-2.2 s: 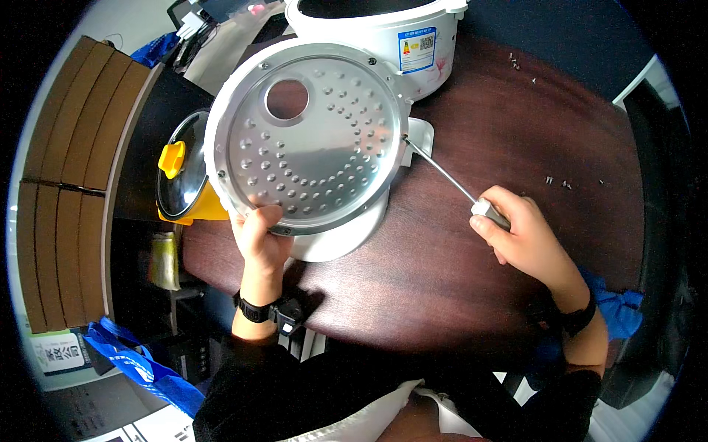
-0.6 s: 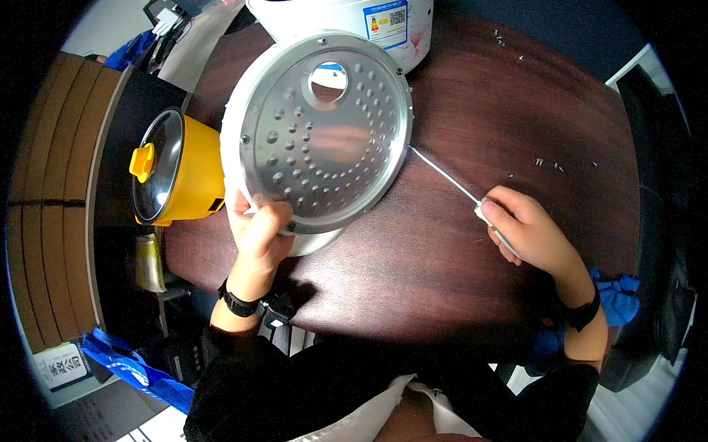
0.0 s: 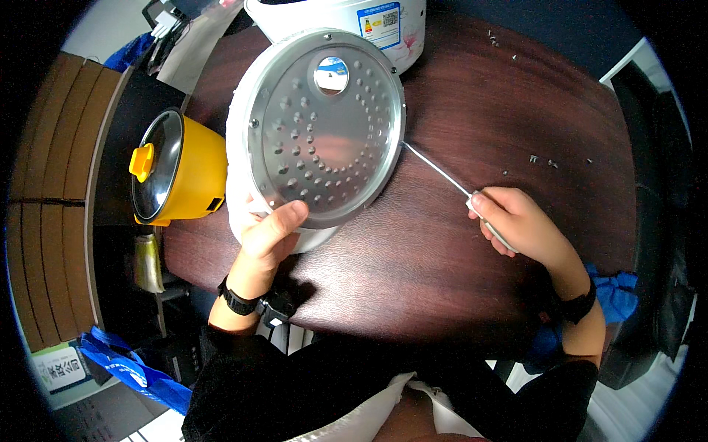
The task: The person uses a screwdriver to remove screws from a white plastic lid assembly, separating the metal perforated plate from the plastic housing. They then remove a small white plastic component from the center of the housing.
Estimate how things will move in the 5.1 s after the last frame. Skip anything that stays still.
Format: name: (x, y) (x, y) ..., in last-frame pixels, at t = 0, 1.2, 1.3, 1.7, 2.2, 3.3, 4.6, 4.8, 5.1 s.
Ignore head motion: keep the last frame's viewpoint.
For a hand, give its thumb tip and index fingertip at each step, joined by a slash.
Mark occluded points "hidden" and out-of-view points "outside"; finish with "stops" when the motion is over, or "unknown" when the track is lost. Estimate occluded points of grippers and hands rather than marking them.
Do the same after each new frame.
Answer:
white lid assembly with dimpled metal plate: (319, 130) (297, 125) (292, 124) (285, 127) (280, 126) (381, 204) (330, 204) (331, 203) (336, 206)
screwdriver with white and grey handle: (462, 190) (462, 178) (461, 184) (460, 191) (469, 179) (508, 148) (459, 202) (467, 193) (468, 195)
left hand: (297, 211)/(282, 144) (270, 232)/(268, 194) (267, 234)/(260, 188) (281, 260)/(281, 225) (258, 247)/(250, 177) (298, 228)/(356, 159) (352, 238)/(354, 187) (354, 241)/(355, 193) (354, 250)/(355, 211)
right hand: (475, 198)/(475, 219) (475, 201)/(483, 195) (475, 198)/(472, 217) (474, 200)/(463, 229) (481, 195)/(483, 214) (486, 177)/(480, 177) (481, 217)/(462, 245) (484, 213)/(464, 240) (489, 220)/(469, 244)

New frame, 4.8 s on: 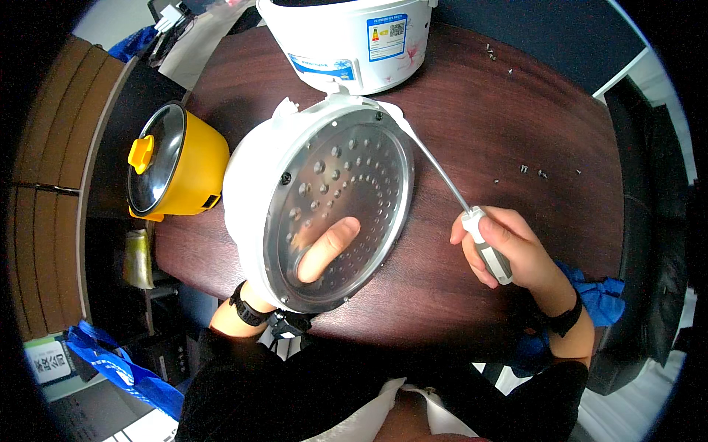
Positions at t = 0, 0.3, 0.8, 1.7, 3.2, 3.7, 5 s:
white lid assembly with dimpled metal plate: (330, 203) (334, 207) (334, 208) (332, 212) (324, 209) (332, 211) (317, 211)
screwdriver with white and grey handle: (460, 199) (461, 200) (464, 200) (490, 177) (465, 199) (484, 184) (470, 204)
left hand: (351, 241)/(353, 195) (350, 250)/(352, 213) (347, 256)/(368, 239) (334, 269)/(341, 231) (327, 267)/(340, 239) (335, 269)/(329, 214) (326, 267)/(328, 234)
right hand: (476, 217)/(457, 244) (481, 224)/(461, 247) (484, 226)/(464, 247) (511, 213)/(524, 176) (488, 230)/(480, 257) (500, 226)/(515, 209) (494, 240)/(495, 268)

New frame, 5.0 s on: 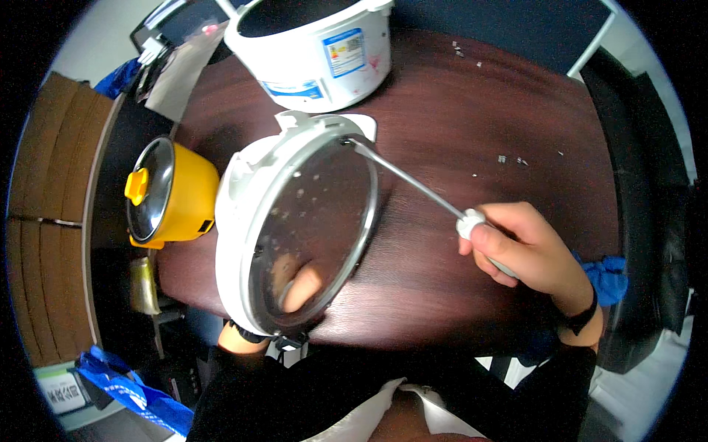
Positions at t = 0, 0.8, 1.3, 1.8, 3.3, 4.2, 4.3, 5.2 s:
white lid assembly with dimpled metal plate: (301, 224) (300, 217) (301, 220) (303, 221) (305, 220) (294, 211) stops
screwdriver with white and grey handle: (440, 200) (455, 217) (464, 216) (464, 216) (464, 216) (464, 216) (422, 196) (406, 173)
small metal screw: hidden hidden hidden (483, 172) (408, 186) hidden hidden hidden
left hand: (314, 277)/(312, 245) (318, 265)/(313, 245) (335, 261)/(320, 231) (335, 262)/(317, 233) (311, 228)/(330, 211) (300, 220)/(319, 190) (300, 220)/(319, 190) (297, 215)/(316, 188)
right hand: (468, 232)/(475, 259) (480, 237)/(491, 220) (477, 172)/(483, 162) (489, 175)/(496, 172) (416, 189)/(414, 187) (434, 217)/(438, 210) (434, 213)/(437, 205) (436, 194)/(444, 187)

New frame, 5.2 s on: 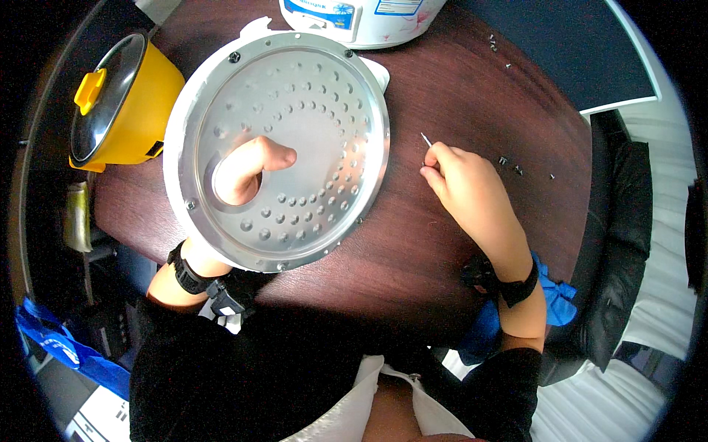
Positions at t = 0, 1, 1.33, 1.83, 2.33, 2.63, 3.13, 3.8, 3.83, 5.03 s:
white lid assembly with dimpled metal plate: (279, 151) (289, 158) (290, 158) (298, 165) (305, 176) (314, 181) (316, 182) (315, 189) (315, 192) (399, 194)
left hand: (281, 152)/(311, 125) (284, 178)/(304, 139) (303, 200)/(323, 153) (307, 207)/(324, 156) (317, 217)/(330, 158) (314, 255)/(331, 197) (317, 269)/(336, 213) (323, 273)/(346, 215) (323, 271)/(347, 211) (315, 196)/(362, 140)
right hand: (427, 169)/(437, 165) (413, 165)/(420, 163) (414, 163)/(422, 160) (409, 163)/(422, 163) (413, 159)/(423, 163) (421, 157)/(416, 183) (420, 169)/(432, 165) (429, 163)/(437, 161) (427, 162)/(434, 161) (478, 162)/(480, 133)

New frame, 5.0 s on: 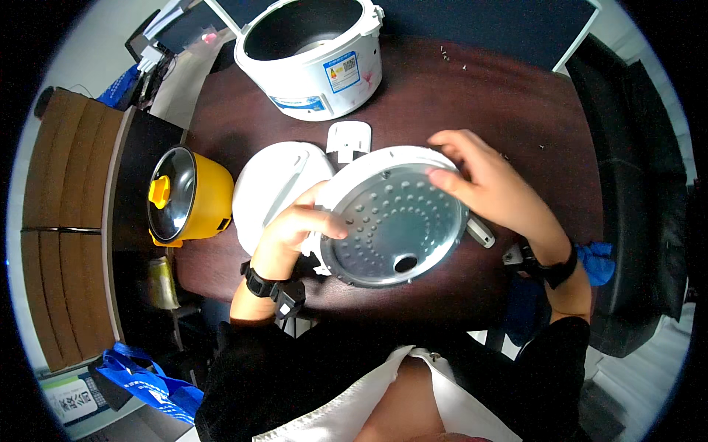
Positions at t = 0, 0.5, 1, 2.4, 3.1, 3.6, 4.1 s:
white lid assembly with dimpled metal plate: (391, 217) (365, 194) (351, 181) (357, 174) (355, 167) (347, 158) (347, 157)
screwdriver with white and grey handle: (473, 225) (457, 196) (422, 209) (441, 203) (451, 206) (423, 228) (418, 232)
left hand: (336, 234)/(360, 187) (337, 241)/(345, 156) (331, 241)/(326, 153) (336, 246)/(337, 163) (338, 241)/(335, 156) (343, 233)/(326, 155) (344, 234)/(325, 159)
right hand: (435, 175)/(438, 151) (481, 223)/(484, 212) (455, 250)/(457, 242) (475, 241)/(481, 216) (479, 245)/(484, 220) (453, 259)/(448, 273) (452, 257)/(442, 280)

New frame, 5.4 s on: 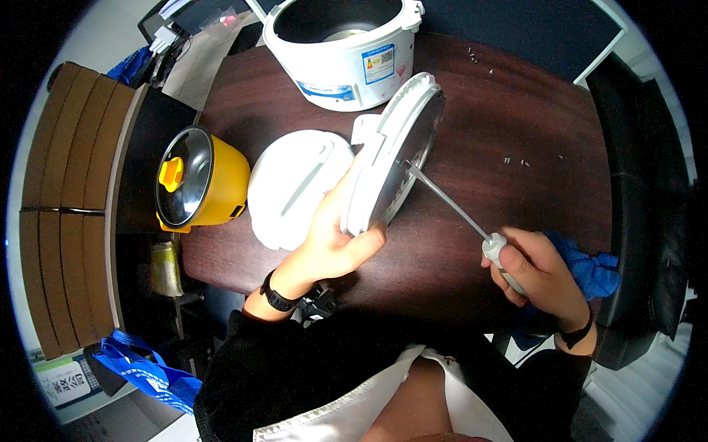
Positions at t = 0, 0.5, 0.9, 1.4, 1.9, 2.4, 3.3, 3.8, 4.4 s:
white lid assembly with dimpled metal plate: (394, 156) (396, 161) (393, 162) (396, 166) (397, 166) (387, 157) (399, 175) (390, 166) (387, 164)
screwdriver with white and grey handle: (473, 223) (473, 229) (473, 234) (497, 202) (500, 204) (472, 237) (491, 222) (470, 237) (496, 246)
left hand: (373, 234)/(371, 153) (371, 238)/(373, 155) (371, 238)/(376, 156) (373, 240)/(382, 158) (372, 237)/(387, 160) (368, 236)/(376, 158) (373, 250)/(375, 171) (368, 240)/(375, 159) (369, 240)/(373, 155)
right hand: (497, 250)/(491, 267) (496, 260)/(496, 276) (496, 268)/(499, 280) (523, 232)/(540, 206) (532, 229)/(546, 198) (497, 251)/(486, 287) (506, 260)/(527, 228) (488, 273)/(493, 290) (508, 285)/(525, 284)

